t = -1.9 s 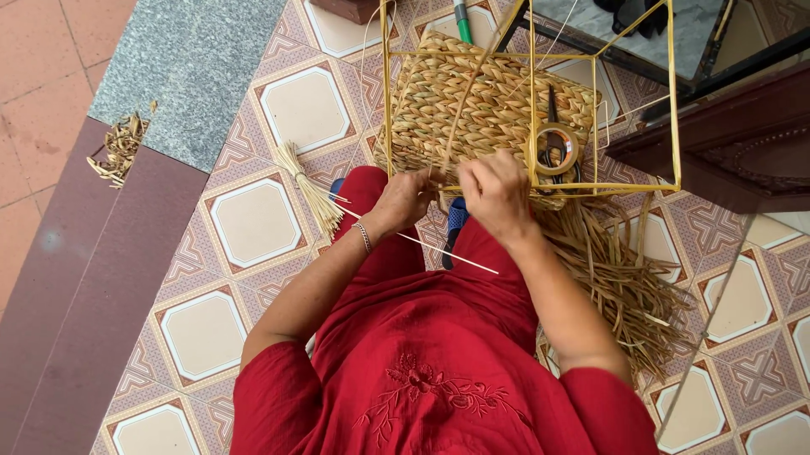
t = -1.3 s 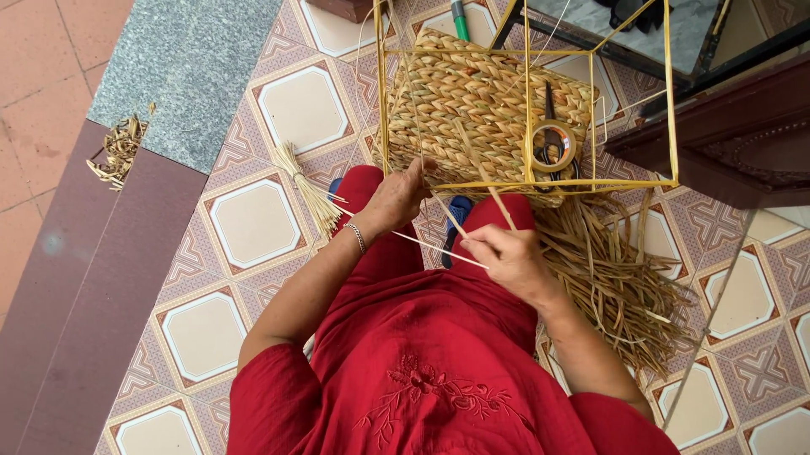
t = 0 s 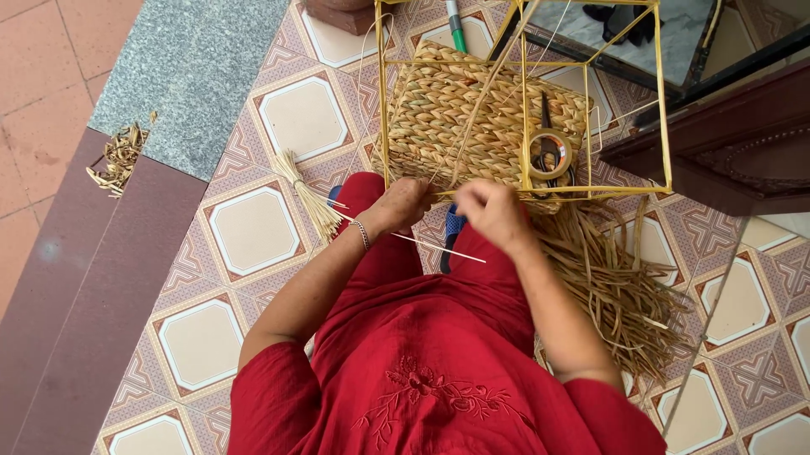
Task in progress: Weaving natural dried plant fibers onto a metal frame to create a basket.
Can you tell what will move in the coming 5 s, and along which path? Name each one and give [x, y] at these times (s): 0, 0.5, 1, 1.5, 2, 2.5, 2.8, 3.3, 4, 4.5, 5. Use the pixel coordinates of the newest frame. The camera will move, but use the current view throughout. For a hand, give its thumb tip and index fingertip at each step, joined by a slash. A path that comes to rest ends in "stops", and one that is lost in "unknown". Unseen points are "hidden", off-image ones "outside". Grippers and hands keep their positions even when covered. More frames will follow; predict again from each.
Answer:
flat dried fiber strand: [481, 99] [467, 215] [533, 189] [541, 129] [475, 90] [456, 146] [450, 150] [450, 150] [450, 150] [452, 155] [479, 219]
flat dried fiber strand: [445, 158] [454, 168] [455, 158] hidden hidden hidden hidden hidden hidden hidden [494, 202]
thin pale stick: [415, 240] [415, 240] [415, 240] [415, 240] [415, 240] [404, 251] [420, 236] [465, 240] [336, 135] [391, 96] [439, 93]
thin pale stick: hidden hidden hidden hidden hidden hidden [386, 223] [375, 223] [411, 247] stops
left hand: [431, 199]/[428, 197] [429, 201]/[433, 168] [436, 198]/[441, 183] [436, 195]/[439, 189] [436, 198]/[435, 198] [369, 221]/[388, 204] [371, 225]/[374, 222] [456, 235]/[459, 222] [450, 212]/[448, 171] [410, 144]/[414, 138] [440, 181]/[437, 178]
right hand: [460, 189]/[458, 190] [475, 228]/[479, 217] [466, 130]/[489, 121] [513, 104]/[531, 109] [455, 217]/[457, 207] [437, 210]/[438, 205] [447, 220]/[449, 203] [477, 241]/[479, 223] [556, 201]/[551, 200] [450, 234]/[450, 227] [496, 242]/[495, 240]

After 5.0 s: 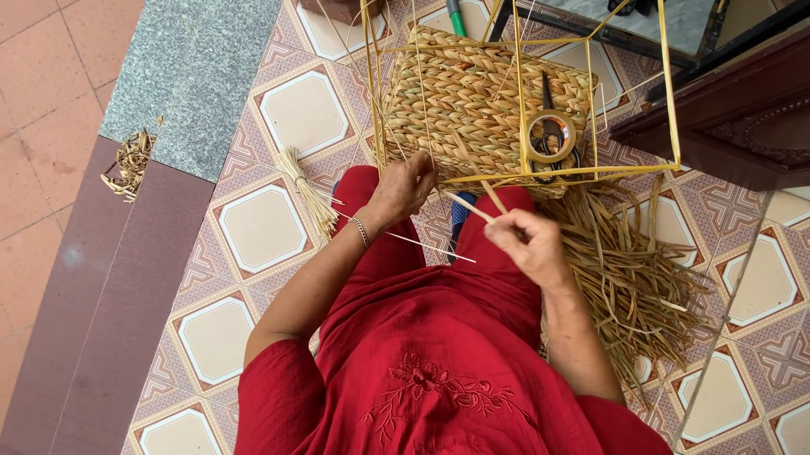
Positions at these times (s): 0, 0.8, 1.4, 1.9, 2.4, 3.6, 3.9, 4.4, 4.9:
flat dried fiber strand: [471, 209] [471, 158] [472, 152] [457, 216] [499, 166] stops
thin pale stick: [405, 239] [405, 239] [405, 239] [405, 239] [405, 239] [181, 232] [219, 193] [214, 119] [185, 154]
thin pale stick: hidden hidden hidden [491, 117] [622, 163] [741, 213] [627, 224] [567, 208] [570, 126]
left hand: [431, 172]/[428, 169] [433, 179]/[435, 170] [435, 183]/[440, 176] [435, 181]/[436, 165] [426, 188]/[420, 147] [92, 234]/[72, 193] [206, 179]/[191, 160] [301, 171]/[305, 165] [240, 165]/[252, 144]
right hand: [490, 230]/[490, 229] [496, 91]/[467, 99] [468, 143]/[485, 113] [436, 147]/[436, 140] [727, 206]/[719, 204] [686, 255]/[682, 245] [595, 320]/[594, 317] [563, 270]/[560, 268] [552, 156]/[560, 146]

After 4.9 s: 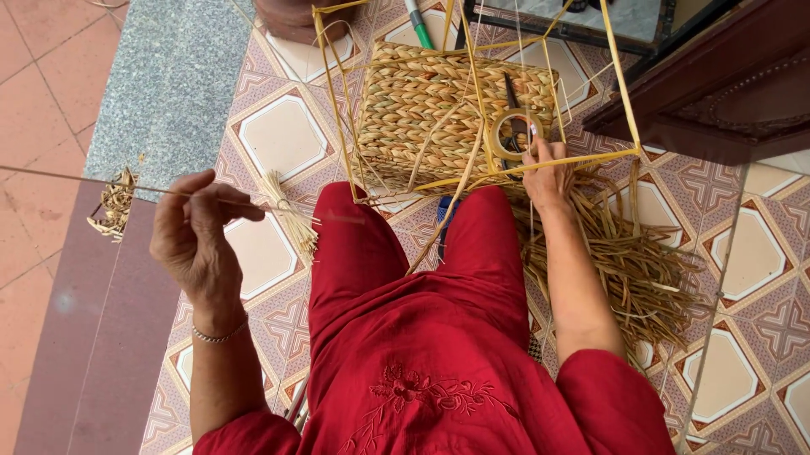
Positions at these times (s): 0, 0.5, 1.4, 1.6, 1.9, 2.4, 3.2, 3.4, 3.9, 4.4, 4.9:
flat dried fiber strand: [470, 167] [474, 176] [475, 148] [420, 151] [426, 162] [423, 174] [509, 109] [509, 113] [415, 147] [434, 197] [443, 208]
thin pale stick: [152, 190] [342, 126] hidden hidden hidden hidden hidden hidden hidden hidden hidden
left hand: [208, 194]/[219, 174] [362, 155]/[370, 140] [417, 189]/[409, 176] [416, 185]/[410, 176] [418, 186]/[417, 186] [417, 187]/[420, 182] [416, 189]/[415, 186] [415, 190]/[413, 190] [408, 191]/[414, 177] [411, 197]/[417, 168] [421, 191]/[415, 184]
right hand: [527, 155]/[534, 145] [467, 204]/[457, 195] [482, 80]/[443, 107] [456, 66]/[410, 98] [448, 111]/[456, 134] [422, 210]/[417, 201] [422, 207]/[421, 205] [422, 206]/[424, 202] [420, 215]/[419, 213] [446, 203]/[450, 203] [429, 154]/[446, 154]

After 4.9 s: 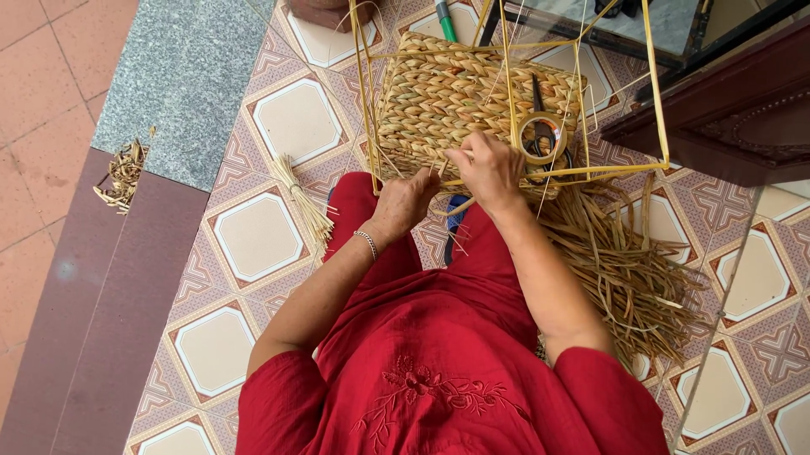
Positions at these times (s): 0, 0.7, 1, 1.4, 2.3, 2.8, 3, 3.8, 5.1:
yellow metal basket frame: [509, 83] [510, 85] [511, 85] [509, 82] [510, 83] [513, 85] [514, 84] [508, 86] [518, 97]
flat dried fiber strand: [461, 207] [516, 216] [563, 136] [488, 143] [569, 186] [456, 210] [454, 203] [584, 285] [449, 147]
flat dried fiber strand: [443, 168] [503, 80] hidden hidden [489, 130] [441, 142] [423, 147] [474, 95] hidden
left hand: [438, 188]/[433, 180] [439, 188]/[436, 183] [437, 190]/[438, 183] [438, 191]/[433, 188] [440, 187]/[438, 174] [440, 192]/[443, 187] [438, 194]/[444, 168] [443, 189]/[441, 185] [342, 211]/[341, 212]
right hand: [450, 150]/[467, 152] [539, 241]/[527, 244] [587, 99]/[526, 82] [470, 156]/[475, 175] [516, 77]/[478, 90] [463, 189]/[466, 193] [456, 221]/[456, 216] [475, 119]/[475, 140] [460, 208]/[463, 207]

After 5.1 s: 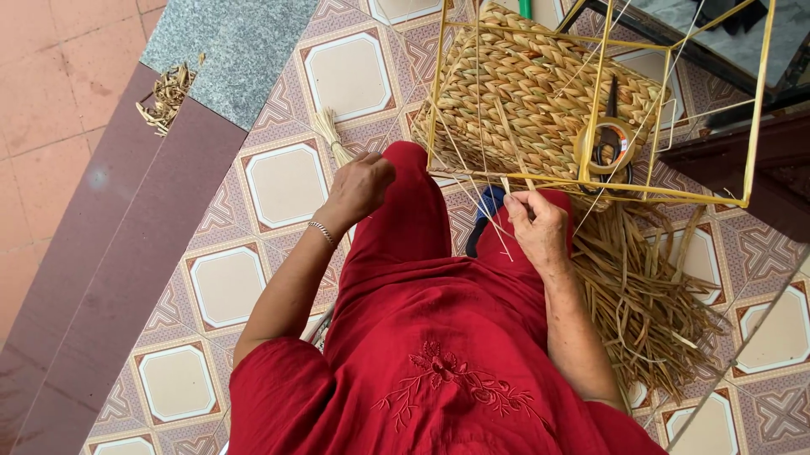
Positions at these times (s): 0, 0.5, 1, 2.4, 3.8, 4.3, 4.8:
thin pale stick: hidden [378, 180] [382, 186] [384, 197] [615, 229] [598, 217] [578, 202]
thin pale stick: hidden hidden hidden [385, 200] [469, 233] [511, 256] [582, 295]
tied bundle of pale sticks: [339, 149] [341, 159] [338, 156] [344, 160] [344, 163] [364, 181] [364, 181]
left hand: [386, 176]/[385, 178] [345, 177]/[354, 173] [374, 201]/[380, 199] [344, 182]/[357, 169] [408, 221]/[418, 180] [482, 223]/[494, 175] [513, 221]/[512, 212]
right hand: [508, 198]/[511, 198] [509, 200]/[511, 195] [512, 200]/[519, 191] [407, 220]/[400, 209] outside unknown

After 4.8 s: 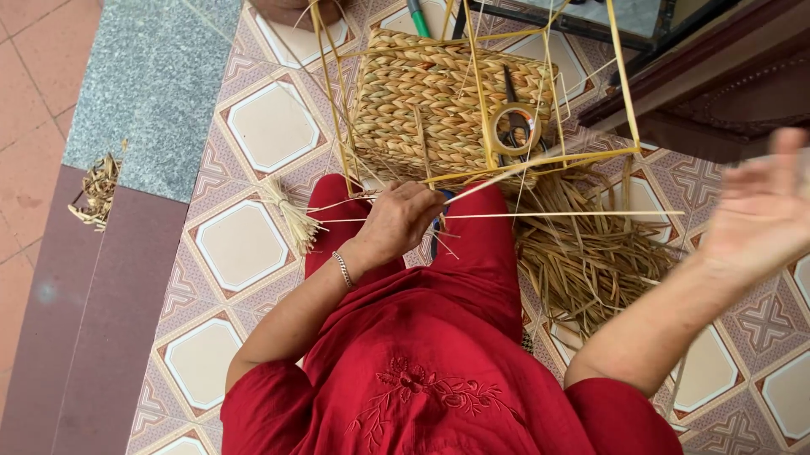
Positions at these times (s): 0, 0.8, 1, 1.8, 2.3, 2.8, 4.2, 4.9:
flat dried fiber strand: [423, 145] [423, 145] [423, 145] [423, 145] [423, 145] [423, 145] [423, 145] [448, 170]
thin pale stick: [494, 179] [620, 132] [640, 138] [598, 135] [610, 115] [467, 107] [320, 85] [326, 92]
left hand: [442, 212]/[439, 204] [464, 211]/[468, 204] [465, 207]/[470, 203] [462, 202]/[473, 195] [457, 199]/[462, 178] [458, 177]/[462, 174] [403, 143]/[399, 138] [422, 159]/[419, 158]
right hand: outside/[786, 161] [497, 196]/[494, 192] [489, 198]/[494, 195] [471, 212]/[474, 199] [480, 198]/[473, 198] [467, 199]/[461, 204] [490, 206]/[493, 200] [453, 205]/[453, 208]

